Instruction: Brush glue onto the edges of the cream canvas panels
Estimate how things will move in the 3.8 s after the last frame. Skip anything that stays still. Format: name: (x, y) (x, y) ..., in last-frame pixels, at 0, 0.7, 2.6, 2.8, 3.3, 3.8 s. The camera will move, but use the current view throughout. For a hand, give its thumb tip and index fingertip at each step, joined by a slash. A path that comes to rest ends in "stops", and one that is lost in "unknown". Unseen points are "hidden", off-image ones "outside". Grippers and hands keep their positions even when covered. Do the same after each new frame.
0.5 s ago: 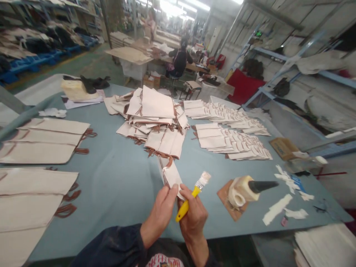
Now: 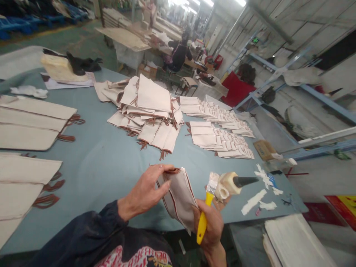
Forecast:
yellow-handled glue brush: (206, 207) (235, 208) (211, 217) (201, 228) (187, 197) (185, 205)
cream canvas panel with brown trim: (181, 199) (178, 200) (166, 183) (166, 185) (162, 178) (167, 170)
left hand: (169, 181)/(175, 168) (169, 191)/(171, 195) (151, 200)/(152, 213) (151, 199)/(153, 211) (148, 197)/(154, 204) (150, 195)/(151, 205)
right hand: (195, 206)/(192, 202) (242, 207)/(219, 197) (201, 219)/(187, 222) (198, 224)/(183, 228) (199, 189)/(185, 198) (197, 190)/(186, 201)

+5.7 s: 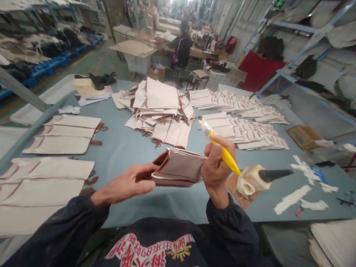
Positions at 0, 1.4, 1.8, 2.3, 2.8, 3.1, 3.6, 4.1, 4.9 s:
yellow-handled glue brush: (219, 145) (193, 212) (190, 178) (185, 175) (188, 178) (190, 171) (187, 175) (177, 163) (185, 171)
cream canvas panel with brown trim: (177, 168) (170, 182) (169, 178) (164, 177) (163, 175) (166, 175) (164, 171) (161, 167) (162, 173)
left hand: (160, 178)/(165, 178) (162, 195)/(162, 205) (160, 191)/(163, 200) (157, 190)/(158, 198) (155, 186)/(156, 196) (155, 186)/(159, 191) (154, 182)/(156, 188) (154, 175)/(155, 183) (153, 183)/(157, 188)
right hand: (216, 147)/(209, 140) (191, 201)/(180, 209) (201, 164)/(193, 177) (195, 161)/(189, 173) (195, 159)/(190, 173) (201, 157)/(193, 169) (196, 161)/(187, 176) (185, 149)/(178, 163) (192, 155)/(186, 171)

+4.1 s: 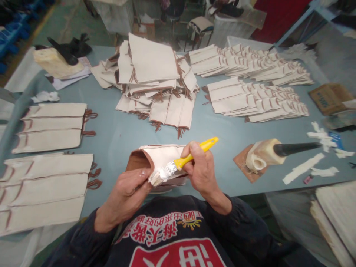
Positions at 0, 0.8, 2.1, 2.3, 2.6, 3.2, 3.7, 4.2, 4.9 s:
yellow-handled glue brush: (183, 161) (194, 171) (207, 189) (195, 193) (199, 186) (192, 179) (196, 181) (206, 213) (200, 188)
cream canvas panel with brown trim: (162, 164) (165, 172) (161, 184) (159, 184) (159, 187) (162, 188) (161, 194) (162, 214) (162, 203)
left hand: (154, 177)/(157, 186) (154, 186)/(161, 191) (151, 196)/(160, 196) (151, 193)/(161, 192) (153, 193)/(160, 196) (154, 194)/(166, 189) (153, 192)/(160, 187) (161, 212)/(170, 186) (158, 192)/(165, 181)
right hand: (193, 141)/(184, 159) (203, 150)/(196, 169) (214, 170)/(202, 188) (208, 174)/(193, 190) (209, 167)/(194, 183) (212, 166)/(192, 176) (214, 174)/(191, 178) (201, 213)/(187, 211) (195, 191)/(182, 190)

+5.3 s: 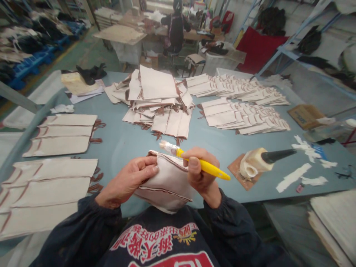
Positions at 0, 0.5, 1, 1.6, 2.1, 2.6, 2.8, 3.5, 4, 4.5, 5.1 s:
yellow-handled glue brush: (192, 159) (196, 153) (208, 183) (186, 220) (180, 197) (176, 208) (198, 176) (191, 161) (192, 157) (194, 158) (192, 155)
cream canvas panel with brown trim: (166, 182) (170, 185) (168, 186) (162, 174) (161, 184) (162, 173) (164, 179) (169, 190) (170, 190) (171, 186) (170, 182)
left hand: (164, 171)/(169, 167) (163, 169)/(170, 173) (156, 183)/(159, 191) (152, 187)/(154, 197) (152, 184)/(154, 193) (157, 184)/(155, 198) (157, 179)/(161, 184) (161, 184)/(170, 177) (162, 180)/(168, 180) (164, 176)/(171, 176) (162, 175)/(163, 179)
right hand: (188, 159)/(179, 161) (196, 151)/(188, 148) (206, 180)/(196, 174) (183, 224)/(170, 215) (178, 200)/(168, 201) (172, 211)/(161, 209) (197, 171)/(185, 176) (183, 156)/(176, 161) (187, 153)/(180, 161) (188, 157)/(181, 164) (190, 156)/(182, 154)

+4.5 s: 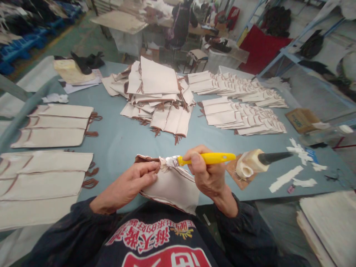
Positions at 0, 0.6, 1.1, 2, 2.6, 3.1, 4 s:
yellow-handled glue brush: (197, 159) (195, 155) (185, 167) (189, 158) (197, 155) (206, 152) (195, 202)
cream canvas panel with brown trim: (171, 186) (169, 182) (168, 183) (172, 181) (176, 177) (174, 178) (169, 177)
left hand: (163, 176)/(171, 175) (161, 174)/(163, 178) (163, 172)/(161, 172) (165, 168)/(159, 178) (162, 183)/(165, 185) (160, 184)/(163, 193) (158, 186)/(168, 191)
right hand: (191, 157)/(183, 163) (193, 156)/(184, 154) (181, 168)/(174, 163) (188, 159)/(182, 156) (197, 153)/(190, 151) (209, 151)/(199, 150) (188, 201)/(178, 208)

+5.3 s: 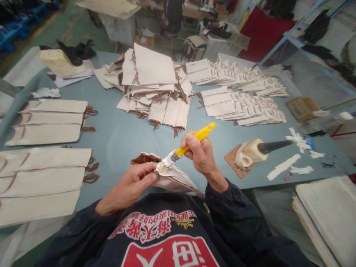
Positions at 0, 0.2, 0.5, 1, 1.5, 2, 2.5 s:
yellow-handled glue brush: (186, 148) (189, 145) (190, 152) (193, 143) (183, 183) (188, 167) (186, 181)
cream canvas panel with brown trim: (171, 178) (170, 175) (171, 180) (167, 179) (164, 182) stops
left hand: (161, 174)/(169, 175) (161, 168)/(168, 169) (161, 172)/(169, 172) (159, 169)/(164, 170) (165, 174)/(170, 172) (164, 173)/(169, 171) (161, 169)/(163, 167)
right hand: (188, 134)/(182, 150) (194, 134)/(184, 147) (191, 138)/(187, 153) (201, 133)/(188, 142) (174, 184)/(168, 185) (185, 170)/(176, 173) (175, 188)/(171, 185)

